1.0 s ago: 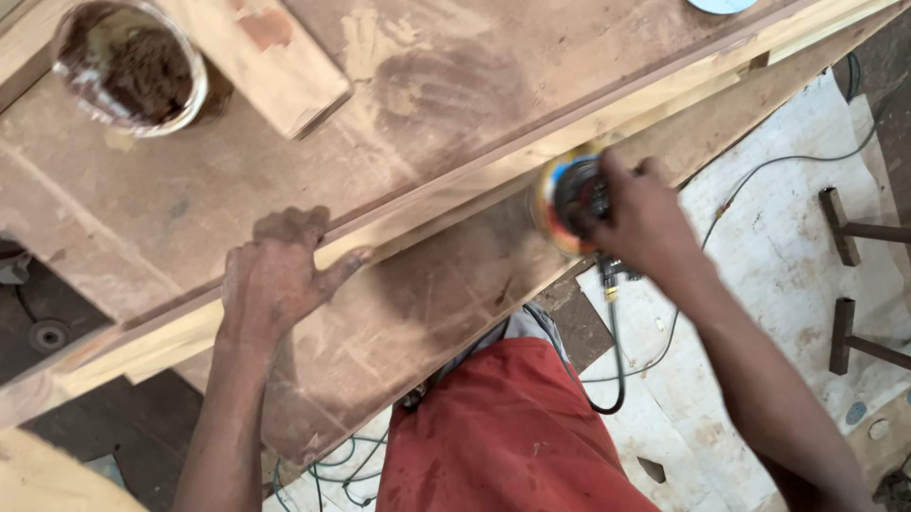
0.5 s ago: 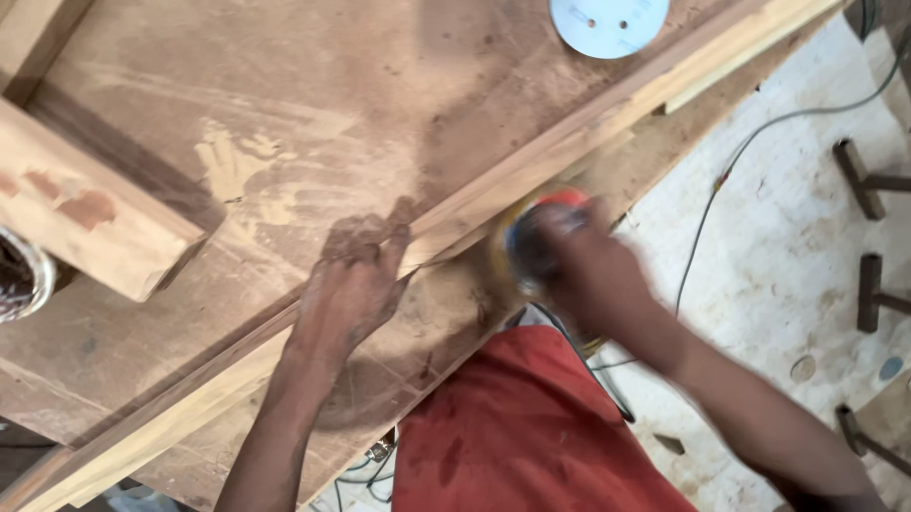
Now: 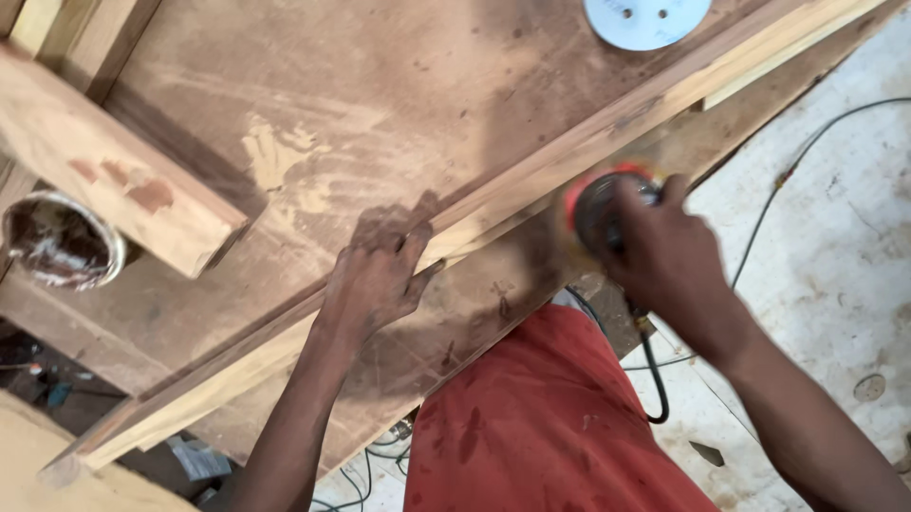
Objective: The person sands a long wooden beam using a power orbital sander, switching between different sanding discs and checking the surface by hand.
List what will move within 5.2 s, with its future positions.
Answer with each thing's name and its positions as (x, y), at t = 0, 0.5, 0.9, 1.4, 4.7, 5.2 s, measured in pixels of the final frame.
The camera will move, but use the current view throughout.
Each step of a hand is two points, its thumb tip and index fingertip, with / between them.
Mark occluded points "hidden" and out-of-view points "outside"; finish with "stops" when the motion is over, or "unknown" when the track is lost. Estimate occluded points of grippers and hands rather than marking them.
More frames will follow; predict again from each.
red and black pneumatic orbital sander: (605, 213) (604, 218) (867, 50) outside outside outside
left hand: (434, 265)/(427, 209) (444, 261)/(424, 221) (496, 226)/(473, 180) (742, 101)/(713, 44) (582, 60)/(538, 25) (631, 75)/(556, 68)
right hand: (586, 244)/(601, 192) (577, 253)/(608, 195) (852, 62)/outside outside outside outside

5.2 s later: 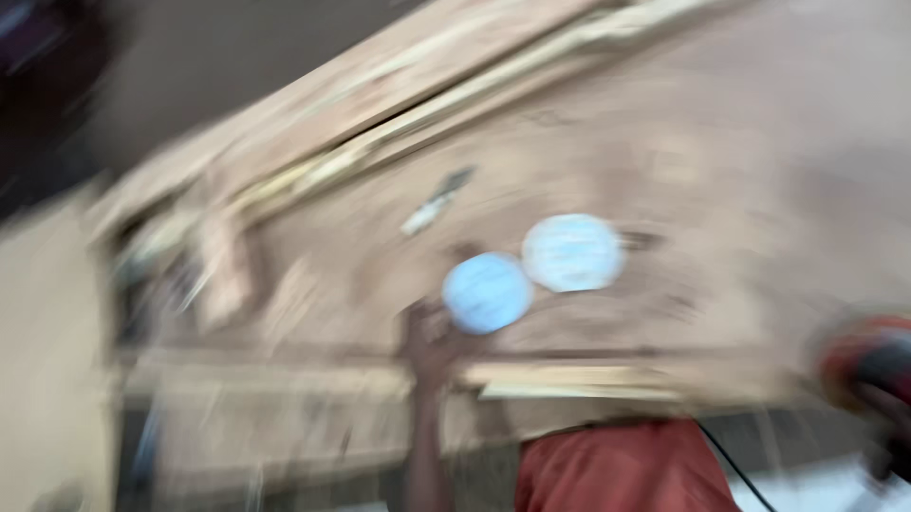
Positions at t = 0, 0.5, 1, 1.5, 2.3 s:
left hand: (463, 339)/(431, 307) (464, 414)/(438, 398) (483, 479)/(472, 469) outside outside

